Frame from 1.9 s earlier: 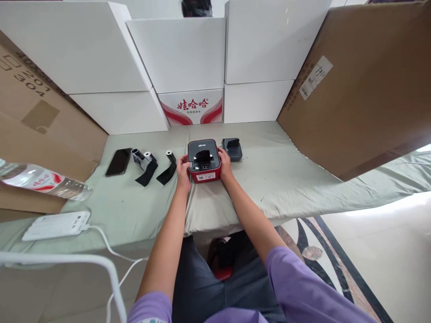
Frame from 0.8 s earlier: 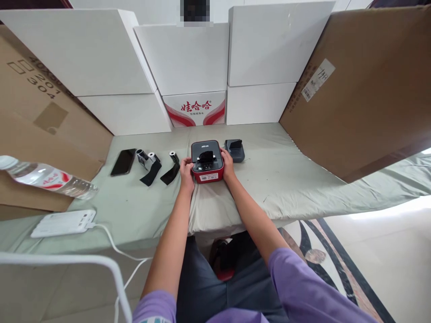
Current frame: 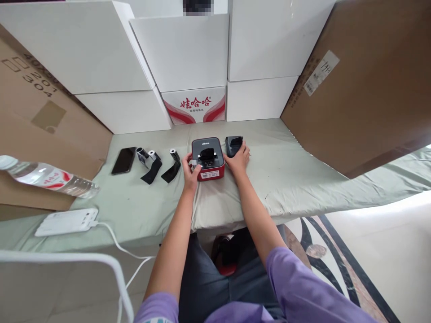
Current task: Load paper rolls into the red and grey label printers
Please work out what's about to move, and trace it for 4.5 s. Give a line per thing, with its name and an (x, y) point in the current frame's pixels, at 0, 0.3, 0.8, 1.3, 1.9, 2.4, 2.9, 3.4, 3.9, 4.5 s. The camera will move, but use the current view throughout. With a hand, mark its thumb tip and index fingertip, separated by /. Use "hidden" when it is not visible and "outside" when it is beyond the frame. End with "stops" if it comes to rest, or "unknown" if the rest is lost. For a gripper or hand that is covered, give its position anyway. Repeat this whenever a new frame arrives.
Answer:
red label printer: (208, 159) (208, 158) (208, 155) (205, 152) (201, 147) stops
grey label printer: (234, 146) (235, 146) (236, 146) (234, 146) (234, 162) stops
left hand: (200, 164)/(192, 154) (213, 178)/(198, 156) (211, 173)/(197, 157) unknown
right hand: (225, 153)/(242, 141) (228, 155)/(244, 141) (228, 154)/(244, 141) (228, 155)/(243, 142) (227, 172)/(244, 153) stops

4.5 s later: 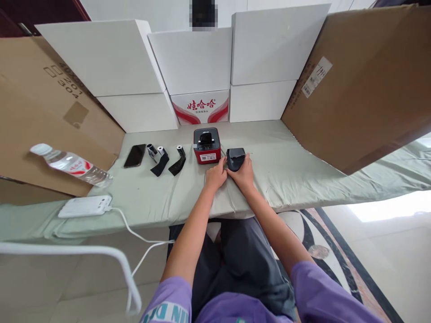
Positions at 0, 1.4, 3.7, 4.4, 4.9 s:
paper roll with black tail: (162, 156) (162, 156) (162, 156) (161, 152) (237, 149)
right hand: (227, 169)/(248, 152) (248, 162)/(242, 153) (170, 151)/(168, 153) (164, 146)/(159, 139) (243, 150)/(241, 144)

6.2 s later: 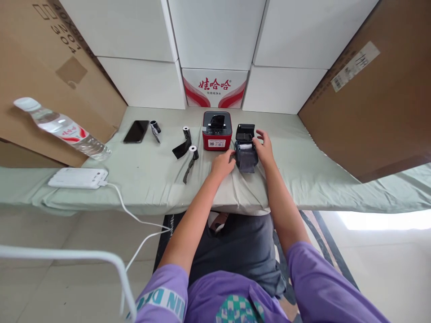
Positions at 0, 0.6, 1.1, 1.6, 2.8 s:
right hand: (252, 139)/(253, 131) (251, 144)/(248, 146) (254, 134)/(256, 128) (249, 144)/(248, 137) (246, 168)/(249, 148)

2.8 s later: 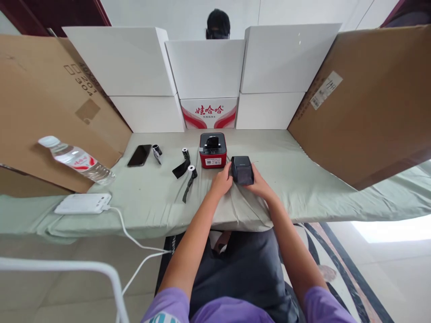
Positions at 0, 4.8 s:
grey label printer: (242, 170) (242, 150)
left hand: (229, 176)/(231, 162) (170, 107)/(186, 101)
right hand: (242, 183)/(244, 164) (241, 153)/(246, 142)

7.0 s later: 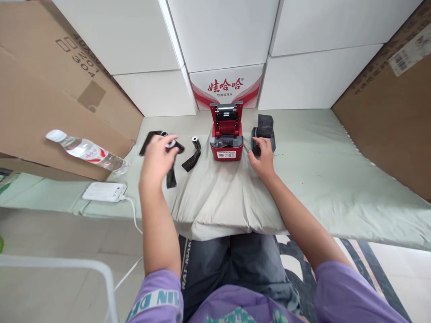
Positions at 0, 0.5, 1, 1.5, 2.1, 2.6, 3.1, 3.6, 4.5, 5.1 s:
paper roll with black tail: (195, 148) (195, 148) (195, 148) (195, 148) (195, 148) (197, 141) (225, 135) (233, 132) (232, 135) (231, 141)
paper roll with black tail: (226, 141) (226, 141) (227, 139) (194, 103) (186, 137) stops
left hand: (179, 149)/(181, 139) (183, 140)/(180, 129) (226, 142)/(230, 140) (191, 102)/(192, 91) (189, 143)/(183, 136) (199, 142)/(202, 136) (228, 134)/(230, 125) (227, 134)/(230, 129) (229, 137)/(232, 134) (230, 150)/(228, 139)

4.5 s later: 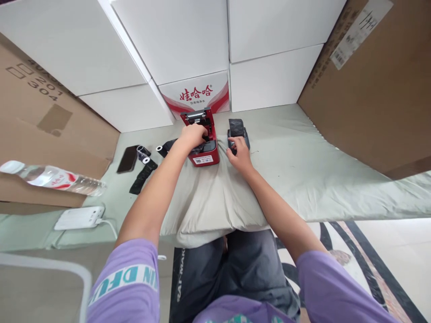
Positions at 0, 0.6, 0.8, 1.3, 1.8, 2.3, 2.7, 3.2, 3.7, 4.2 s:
left hand: (203, 141)/(207, 137) (202, 154)/(201, 144) (200, 140)/(199, 142) (198, 114)/(201, 116) (198, 127)/(202, 137) (190, 132)/(195, 132) (184, 134)/(187, 128) (180, 130)/(190, 127) (181, 132)/(187, 127) (191, 138)/(188, 128)
right hand: (228, 149)/(226, 140) (226, 147)/(226, 140) (227, 148)/(226, 140) (228, 148)/(227, 140) (228, 149)/(226, 141) (221, 145)/(221, 138) (205, 124)/(206, 125) (208, 115)/(202, 126) (208, 118)/(206, 128) (208, 128)/(207, 127)

